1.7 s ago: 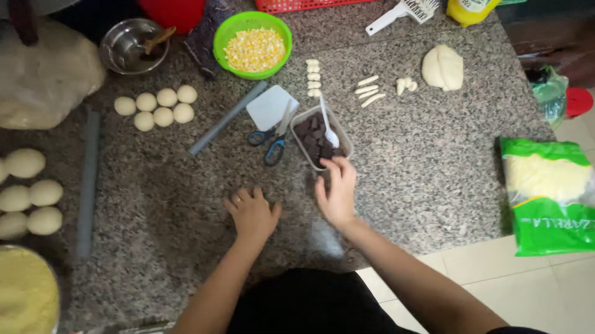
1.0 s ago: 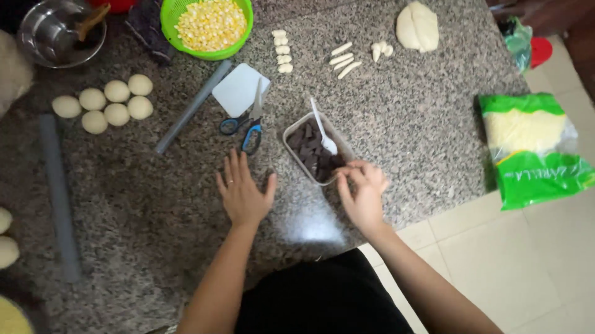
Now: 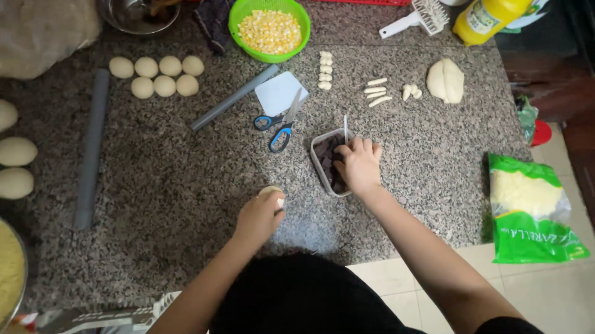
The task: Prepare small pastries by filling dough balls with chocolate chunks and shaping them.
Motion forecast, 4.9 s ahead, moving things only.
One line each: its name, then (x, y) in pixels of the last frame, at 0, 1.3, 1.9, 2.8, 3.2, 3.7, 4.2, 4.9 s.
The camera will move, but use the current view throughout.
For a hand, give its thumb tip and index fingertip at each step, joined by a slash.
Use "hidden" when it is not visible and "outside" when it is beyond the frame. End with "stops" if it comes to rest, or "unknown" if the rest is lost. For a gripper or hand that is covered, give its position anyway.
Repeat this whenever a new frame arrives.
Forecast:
small dough ball: (271, 198) (307, 192) (309, 200) (308, 198) (310, 200) (320, 180) (315, 185) (315, 192)
dark chocolate chunk: hidden (311, 191) (309, 202) (309, 200) (309, 202) (321, 179) (317, 185) hidden
left hand: (282, 218)/(280, 202) (308, 192)/(313, 182) (308, 202)/(313, 186) (310, 200)/(317, 174) (305, 195)/(304, 156) (307, 174)/(323, 163) (306, 171)/(322, 163) (307, 160)/(328, 185)
right hand: (336, 164)/(338, 151) (315, 204)/(316, 186) (323, 218)/(323, 195) (316, 211)/(317, 192) (315, 216)/(319, 187) (329, 196)/(338, 165) (322, 207)/(329, 172) (326, 193)/(329, 189)

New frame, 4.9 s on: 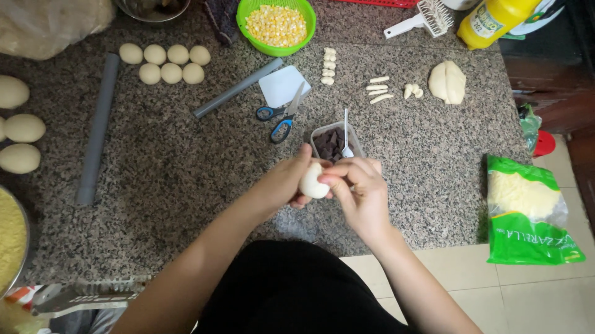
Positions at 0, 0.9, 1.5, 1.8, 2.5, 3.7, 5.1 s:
small dough ball: (314, 181) (303, 185) (253, 167) (237, 163) (231, 172) stops
small dough ball: (150, 74) (150, 74) (150, 74) (150, 74) (145, 66) hidden (284, 219)
left hand: (307, 147)/(327, 175) (298, 143)/(317, 182) (270, 168)/(255, 155) (248, 161)/(234, 152) (157, 90)/(145, 65) (233, 190)/(213, 169) (281, 218)/(270, 198)
right hand: (324, 179)/(327, 175) (312, 190)/(315, 187) (273, 200)/(285, 171) (278, 178)/(286, 157) (278, 176)/(282, 156) (286, 195)/(282, 183) (346, 191)/(371, 194)

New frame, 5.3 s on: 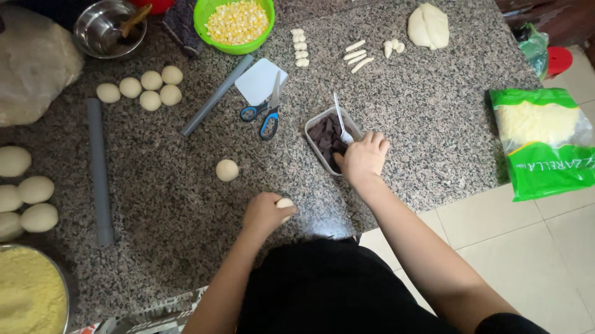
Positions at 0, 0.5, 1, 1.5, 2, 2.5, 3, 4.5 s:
small dough ball: (284, 208) (302, 166) (312, 158) (313, 155) (314, 166) (307, 164) (311, 149) (297, 163)
dark chocolate chunk: hidden hidden (334, 150) (309, 157) (313, 166) (314, 156) (314, 147) hidden
left hand: (295, 211)/(284, 205) (299, 166)/(302, 161) (294, 152)/(309, 151) (308, 158)/(312, 151) (311, 169)/(314, 151) (307, 165)/(300, 129) (304, 156)/(305, 137) (289, 133)/(317, 154)
right hand: (335, 158)/(361, 152) (337, 159)/(360, 150) (331, 163)/(341, 150) (321, 181)/(330, 142) (326, 178)/(326, 167) (317, 171)/(320, 165) (323, 156)/(333, 153) (307, 162)/(311, 159)

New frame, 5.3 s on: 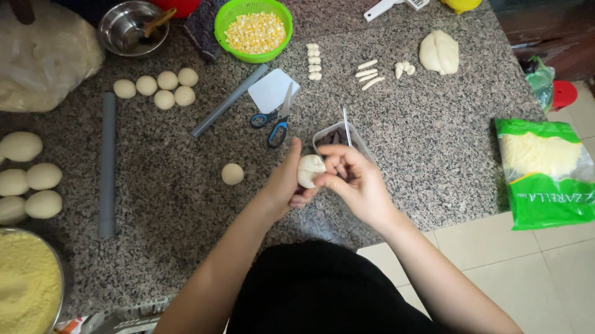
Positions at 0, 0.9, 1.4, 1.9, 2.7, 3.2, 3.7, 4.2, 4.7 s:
small dough ball: (311, 171) (309, 183) (311, 169) (312, 176) (298, 198) (203, 177) stops
small dough ball: (165, 99) (165, 99) (165, 99) (165, 99) (165, 99) (165, 99) (165, 99) (167, 104) (246, 157)
left hand: (293, 138)/(322, 178) (295, 143)/(316, 191) (282, 141)/(309, 191) (294, 145)/(329, 183) (305, 184)/(306, 203) (221, 169)/(203, 169) (193, 150)/(174, 143) (178, 104)/(164, 92) (261, 165)/(245, 146)
right hand: (319, 179)/(319, 158) (313, 195)/(306, 163) (317, 170)/(321, 165) (317, 173)/(320, 171) (299, 212)/(315, 177) (285, 207)/(294, 179) (281, 211)/(294, 155) stops

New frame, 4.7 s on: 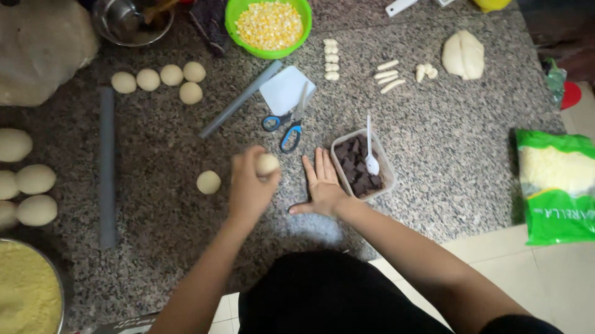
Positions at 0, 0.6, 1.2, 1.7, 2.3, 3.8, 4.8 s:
small dough ball: (266, 165) hidden hidden (317, 188) (324, 176) (369, 196) (385, 195)
dark chocolate chunk: hidden hidden hidden hidden (375, 161) (346, 188) (361, 185)
left hand: (277, 171)/(262, 150) (328, 175)/(321, 148) (334, 179)/(321, 146) (304, 190)/(298, 179) (311, 190)/(309, 176) (341, 185)/(348, 174) (347, 179)/(341, 142)
right hand: (292, 215)/(308, 155) (400, 182)/(397, 177) (382, 173)/(387, 167) (379, 166)/(369, 156) (378, 173)/(377, 159) (367, 212)/(371, 175) (367, 209)/(375, 171)

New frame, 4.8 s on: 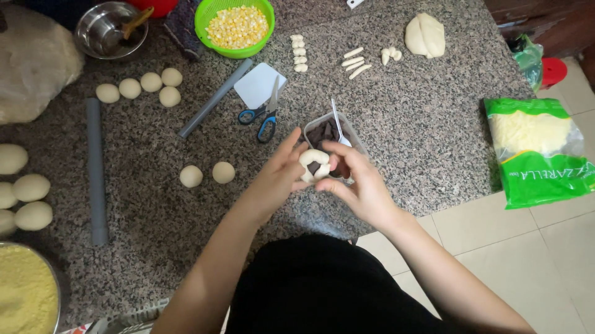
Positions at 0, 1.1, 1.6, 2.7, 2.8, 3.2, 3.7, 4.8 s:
small dough ball: (314, 165) (311, 155) (308, 162) (310, 173) (308, 172) (305, 173) (303, 175) (301, 181)
left hand: (301, 163)/(297, 131) (296, 151)/(308, 138) (295, 149)/(314, 143) (294, 142)/(322, 172) (288, 140)/(317, 175) (279, 137)/(318, 162) (289, 145)/(305, 187) (285, 146)/(306, 190)
right hand: (317, 187)/(323, 151) (325, 163)/(328, 157) (320, 169)/(324, 164) (311, 177)/(323, 173) (310, 184)/(319, 162) (313, 174)/(321, 172) (309, 182)/(320, 177) (304, 185)/(315, 183)

